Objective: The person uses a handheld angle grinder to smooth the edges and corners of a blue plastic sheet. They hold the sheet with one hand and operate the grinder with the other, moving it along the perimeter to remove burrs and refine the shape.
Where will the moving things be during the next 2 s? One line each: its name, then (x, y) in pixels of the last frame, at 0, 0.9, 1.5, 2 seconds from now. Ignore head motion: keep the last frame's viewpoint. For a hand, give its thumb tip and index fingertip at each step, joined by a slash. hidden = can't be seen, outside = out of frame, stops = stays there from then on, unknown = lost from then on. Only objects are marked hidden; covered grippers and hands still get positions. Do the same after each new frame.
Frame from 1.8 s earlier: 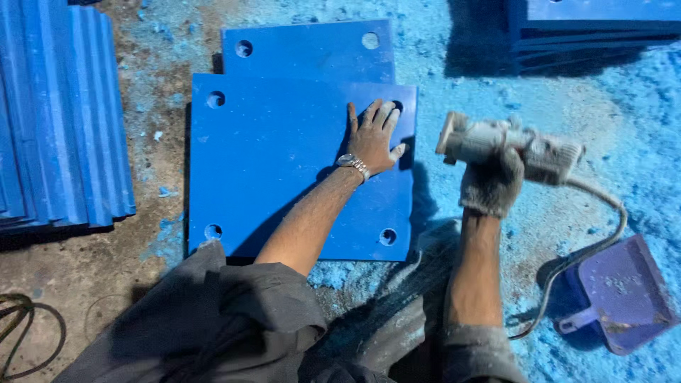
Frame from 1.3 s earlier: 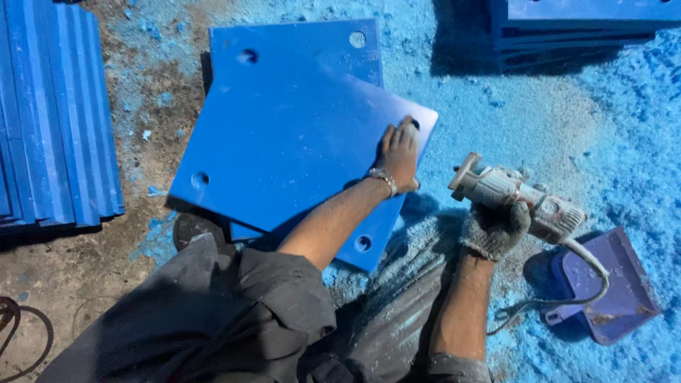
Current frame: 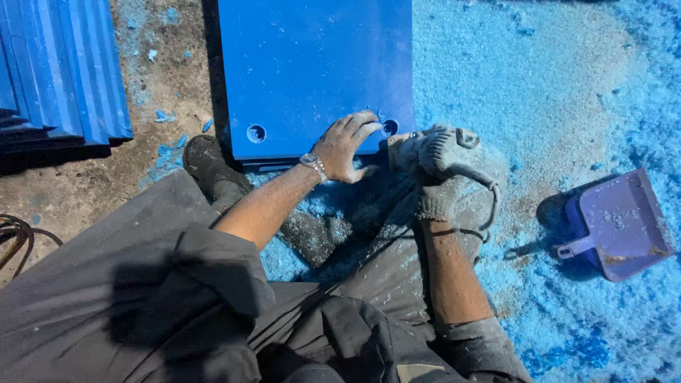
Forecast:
blue plastic sheet with corner holes: (317, 59) (308, 66) (303, 76) (323, 62)
dusty grey corded grinder: (436, 152) (425, 155) (415, 175) (430, 151)
left hand: (361, 168)/(378, 126) (368, 144)/(392, 135) (360, 156)/(388, 149) (372, 137)/(399, 128)
right hand: (417, 168)/(432, 152) (429, 138)/(426, 141) (402, 167)/(408, 161) (407, 163)/(414, 152)

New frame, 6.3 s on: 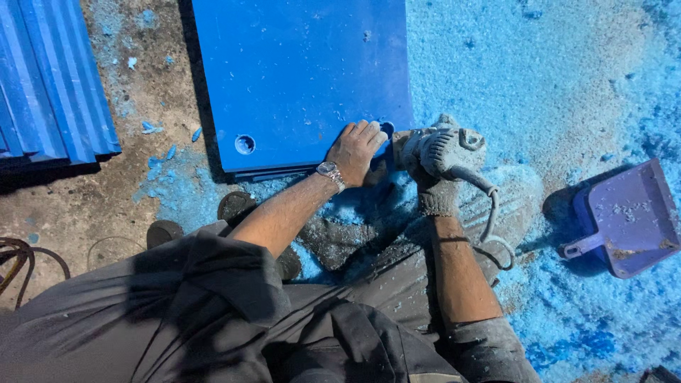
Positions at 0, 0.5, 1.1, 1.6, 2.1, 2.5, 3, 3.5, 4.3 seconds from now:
dusty grey corded grinder: hidden (444, 144) (444, 136) (444, 130) (444, 125) (446, 120) (447, 114) (449, 108) (450, 97)
left hand: (366, 157)/(382, 135) (370, 168)/(385, 138) (374, 171)/(384, 138) (382, 186)/(379, 133) (385, 169)/(378, 132) (385, 180)/(374, 130) (384, 174)/(371, 130) stops

